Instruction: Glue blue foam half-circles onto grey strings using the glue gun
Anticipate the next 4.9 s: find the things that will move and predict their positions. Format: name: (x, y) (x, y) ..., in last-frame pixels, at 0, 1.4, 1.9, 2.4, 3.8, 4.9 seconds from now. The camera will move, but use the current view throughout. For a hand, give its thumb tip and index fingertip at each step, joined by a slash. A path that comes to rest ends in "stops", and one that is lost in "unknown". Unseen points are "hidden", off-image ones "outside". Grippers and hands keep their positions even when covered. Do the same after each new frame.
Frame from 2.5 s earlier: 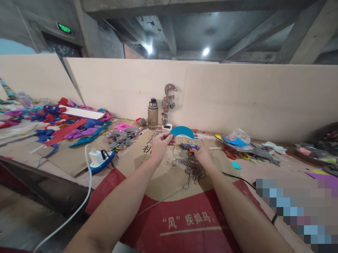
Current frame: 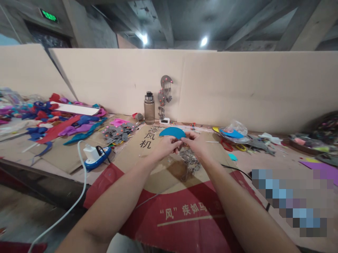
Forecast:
blue foam crescent: (173, 132) (172, 126) (155, 119) (165, 123) (160, 123) (158, 119)
dark blue glue gun: hidden hidden (187, 140) (187, 142) (189, 124) (180, 131)
left hand: (184, 142)/(180, 149) (179, 137)/(177, 138) (164, 127)/(162, 128) (171, 131)/(169, 133) (167, 131)/(165, 135) (165, 129)/(164, 132)
right hand: (181, 138)/(180, 136) (181, 137)/(180, 140) (175, 143)/(173, 149) (190, 142)/(194, 143) (186, 134)/(185, 129) (179, 138)/(178, 135)

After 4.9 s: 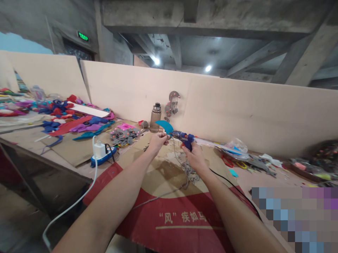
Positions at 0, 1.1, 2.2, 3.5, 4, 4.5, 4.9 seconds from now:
blue foam crescent: (165, 126) (166, 125) (177, 131) (178, 130) (178, 131) (186, 135) (187, 137)
dark blue glue gun: (184, 138) (183, 140) (192, 147) hidden hidden hidden hidden
left hand: (170, 136)/(169, 139) (170, 136)/(169, 139) (181, 142)/(177, 145) (180, 141)/(179, 143) (182, 142)/(178, 142) (185, 145)/(184, 144) (181, 145)/(182, 145)
right hand: (183, 146)/(182, 143) (184, 147)/(183, 139) (190, 152)/(191, 154) (184, 143)/(184, 146) (183, 144)/(185, 144) (184, 144)/(184, 144) (183, 144)/(180, 144)

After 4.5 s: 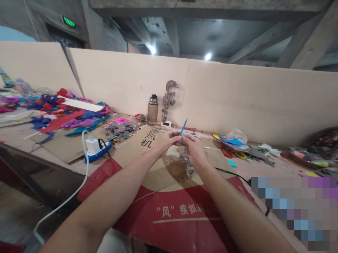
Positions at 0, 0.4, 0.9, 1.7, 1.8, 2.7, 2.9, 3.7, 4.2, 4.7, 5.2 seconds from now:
blue foam crescent: (184, 126) (185, 129) (188, 131) (190, 131) (190, 131) (174, 120) (167, 114) (160, 103) (135, 98) (170, 111) (173, 120)
tangled grey string: (186, 164) (186, 164) (187, 163) (188, 163) (188, 163) (188, 165) (188, 165) (186, 167) (166, 172) (182, 166) (184, 166)
left hand: (183, 138)/(182, 136) (179, 137)/(180, 137) (178, 137)/(179, 137) (179, 138)/(179, 137) (179, 138)/(180, 137) (163, 126)/(164, 126) (157, 122)/(157, 122) (152, 114)/(154, 114) (138, 112)/(139, 111) (159, 118)/(159, 119) (162, 123)/(162, 124)
right hand: (182, 136)/(182, 136) (181, 137)/(178, 136) (183, 137)/(184, 137) (185, 135)/(183, 139) (185, 135)/(183, 139) (182, 140)/(182, 142) (185, 140)/(185, 143) (177, 144)/(175, 144) (159, 162)/(155, 170) (193, 151)/(194, 151) unknown

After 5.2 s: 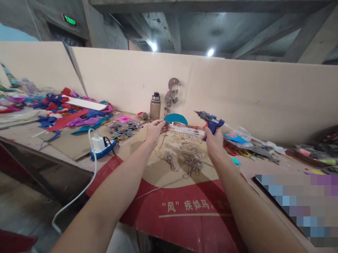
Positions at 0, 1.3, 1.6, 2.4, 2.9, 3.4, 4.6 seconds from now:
blue foam crescent: (176, 118) (180, 118) (180, 118) (179, 118) (177, 116) (176, 116) (185, 124)
left hand: (166, 121)/(165, 122) (173, 123)/(172, 125) (172, 124)/(171, 125) (173, 123)/(170, 124) (171, 122)/(169, 123) (169, 121)/(167, 122) (176, 128)/(177, 126)

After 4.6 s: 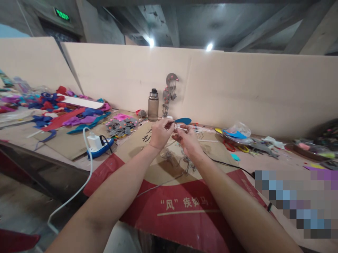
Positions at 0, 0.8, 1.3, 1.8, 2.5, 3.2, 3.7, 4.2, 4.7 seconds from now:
blue foam crescent: (183, 121) (187, 121) (188, 121) (188, 120) (181, 124) (176, 118) stops
left hand: (174, 125)/(175, 123) (178, 125)/(176, 126) (179, 124)/(176, 125) (178, 124)/(177, 125) (185, 131)/(180, 128) (183, 129)/(183, 133) (182, 129)/(181, 132) stops
right hand: (176, 127)/(182, 126) (183, 126)/(183, 128) (183, 126)/(183, 129) (183, 125)/(183, 128) (182, 128)/(181, 130) (186, 128)/(184, 128) stops

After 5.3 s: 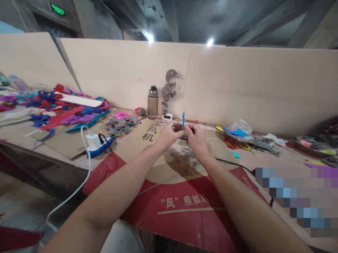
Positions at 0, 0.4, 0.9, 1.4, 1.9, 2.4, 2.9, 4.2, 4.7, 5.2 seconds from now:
blue foam crescent: (183, 119) (191, 121) (192, 121) (193, 120) (192, 120) (194, 120) (182, 119) (167, 115) stops
left hand: (186, 131)/(183, 128) (181, 127)/(181, 128) (181, 127)/(181, 127) (182, 126)/(181, 127) (180, 124)/(179, 126) (181, 125)/(180, 126) (185, 131)/(187, 133) (177, 120)/(174, 127) stops

